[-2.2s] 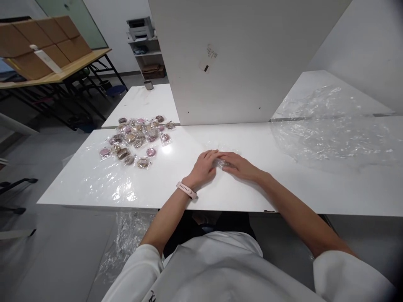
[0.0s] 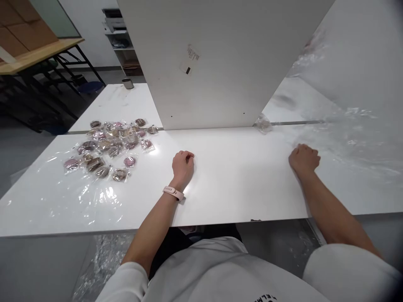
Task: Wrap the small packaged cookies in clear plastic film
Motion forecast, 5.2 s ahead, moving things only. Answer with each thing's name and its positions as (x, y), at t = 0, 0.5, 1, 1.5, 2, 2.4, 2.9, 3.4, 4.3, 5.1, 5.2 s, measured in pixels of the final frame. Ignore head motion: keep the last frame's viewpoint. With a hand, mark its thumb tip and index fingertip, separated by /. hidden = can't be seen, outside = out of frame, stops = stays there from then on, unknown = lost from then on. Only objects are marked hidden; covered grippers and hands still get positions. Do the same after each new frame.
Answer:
clear plastic film sheet: (346, 141) (260, 201) (211, 207) (199, 196) (199, 192) (212, 180) (217, 177) (216, 181) (216, 177) stops
pinkish-brown packaged cookie: (147, 145) (147, 145) (147, 145) (147, 145) (147, 145) (147, 145) (147, 145) (147, 145) (218, 192) (218, 188) (217, 189)
right hand: (301, 142)/(301, 140) (224, 250)/(210, 220) (234, 197)/(231, 180) (207, 163)/(207, 153) (213, 154)/(212, 146) (213, 146)/(214, 138) (248, 227)/(242, 216) (248, 195)/(247, 196) (232, 200)/(225, 191) (222, 188)/(221, 189) (222, 188)/(221, 189)

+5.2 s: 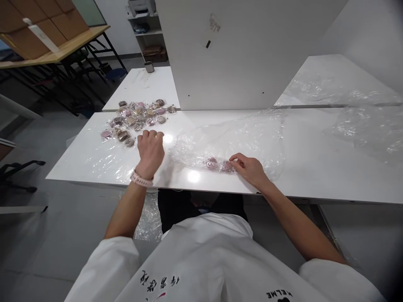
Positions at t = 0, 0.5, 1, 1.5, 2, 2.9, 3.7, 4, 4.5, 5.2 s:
clear plastic film sheet: (227, 144) (226, 149) (227, 147) (229, 143) (239, 142) (238, 139) (231, 132) (230, 130) (227, 144) (224, 139)
pinkish-brown packaged cookie: (227, 166) (230, 164) (225, 155) (221, 147) (222, 149) hidden hidden hidden hidden hidden
left hand: (167, 140)/(172, 138) (214, 157)/(214, 157) (217, 166)/(219, 161) (181, 131)/(177, 122) (215, 141)/(216, 140) (227, 155)/(234, 151) (223, 155)/(231, 155) (222, 155)/(231, 157) (226, 153)/(225, 147) (219, 137)/(218, 139)
right hand: (231, 161)/(230, 163) (235, 164)/(236, 169) (225, 170)/(221, 162) (233, 145)/(222, 143) (229, 147)/(220, 145) (245, 125)/(246, 129) (244, 115)/(249, 107) (232, 103)/(241, 102) (229, 158)/(225, 151) (227, 148)/(225, 142)

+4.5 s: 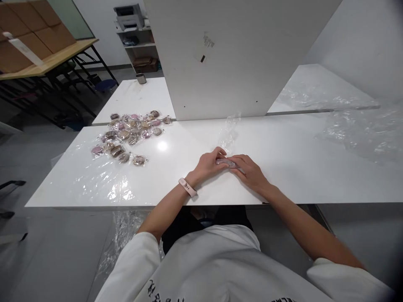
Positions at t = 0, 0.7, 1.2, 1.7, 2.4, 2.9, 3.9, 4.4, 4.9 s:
clear plastic film sheet: (228, 155) (224, 149) (230, 145) (228, 137) (221, 149) (317, 93) hidden hidden hidden
clear plastic film sheet: hidden hidden hidden hidden (367, 129) (367, 129) (276, 162) (211, 163) (196, 170)
crumpled clear plastic film: hidden hidden hidden hidden hidden hidden (324, 146) (255, 154) hidden
left hand: (228, 165)/(226, 158) (219, 147)/(218, 149) (220, 148)/(225, 142) (222, 144)/(216, 136) (224, 144)/(215, 144) (231, 153)/(231, 151) (235, 156)/(231, 151) unknown
right hand: (232, 170)/(227, 162) (228, 159)/(226, 153) (234, 139)/(233, 140) (230, 140)/(231, 147) (227, 147)/(223, 146) (314, 102)/(315, 95) (225, 200)/(219, 182) (266, 166)/(274, 155) unknown

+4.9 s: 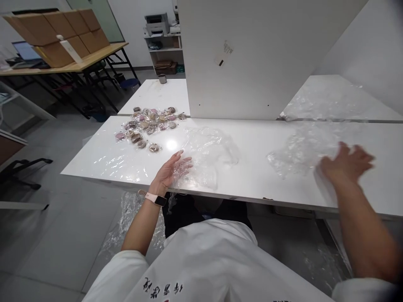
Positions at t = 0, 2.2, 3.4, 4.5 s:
clear plastic film sheet: (205, 155) (240, 180) (242, 175) (232, 157)
left hand: (183, 155)/(185, 152) (194, 183)/(189, 186) (197, 170)/(193, 173) (176, 148)/(165, 136)

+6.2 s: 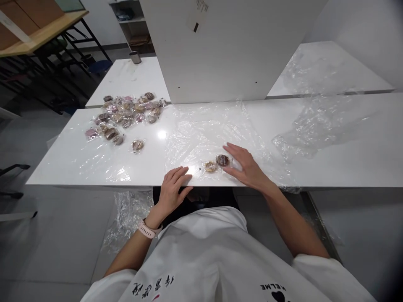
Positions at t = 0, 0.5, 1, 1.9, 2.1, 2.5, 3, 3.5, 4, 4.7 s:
golden packaged cookie: (210, 167) (210, 167) (210, 167) (202, 166) (204, 167) (204, 166) (202, 159) (202, 152) stops
dark brown packaged cookie: (222, 160) (222, 160) (222, 160) (222, 160) (218, 164) (220, 163) (221, 157) (221, 152) (219, 149) (217, 148)
left hand: (192, 187)/(192, 178) (188, 184)/(188, 186) (180, 169)/(183, 168) (198, 161)/(203, 166) (200, 162)/(204, 167) (207, 176)/(207, 165) (199, 152)/(200, 149) (203, 149)/(198, 151) (202, 153)/(204, 150) (202, 152)/(204, 149)
right hand: (227, 168)/(222, 150) (239, 190)/(234, 176) (239, 163)/(243, 169) (237, 163)/(229, 157) (231, 170)/(219, 167) (228, 167)/(218, 162) (225, 150)/(225, 146) (228, 147)/(227, 150) (227, 155)/(222, 148) (222, 150)/(218, 148)

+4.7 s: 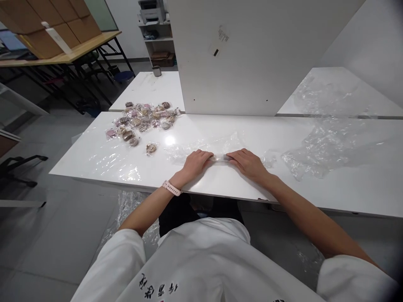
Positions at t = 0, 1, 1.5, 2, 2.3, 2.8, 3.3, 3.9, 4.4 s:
clear plastic film sheet: (220, 151) (223, 146) (237, 149) (219, 147) (223, 147) (226, 147) (225, 142) (304, 98) (287, 106)
golden packaged cookie: (213, 158) (212, 147) hidden hidden hidden hidden hidden hidden hidden
dark brown packaged cookie: (227, 157) (228, 147) (230, 151) hidden hidden hidden hidden hidden hidden
left hand: (210, 159)/(212, 157) (196, 139)/(198, 139) (230, 161)/(228, 142) (230, 163)/(230, 150) (218, 154)/(227, 143) (221, 145)/(222, 147) (222, 135)/(221, 137) (218, 132)/(220, 134) (217, 131)/(220, 132)
right hand: (230, 160)/(226, 157) (228, 153)/(219, 151) (240, 161)/(235, 158) (228, 144)/(221, 143) (224, 145)/(222, 147) (232, 149)/(228, 150) (228, 145)/(221, 137) (303, 104)/(307, 102) (267, 129)/(271, 120)

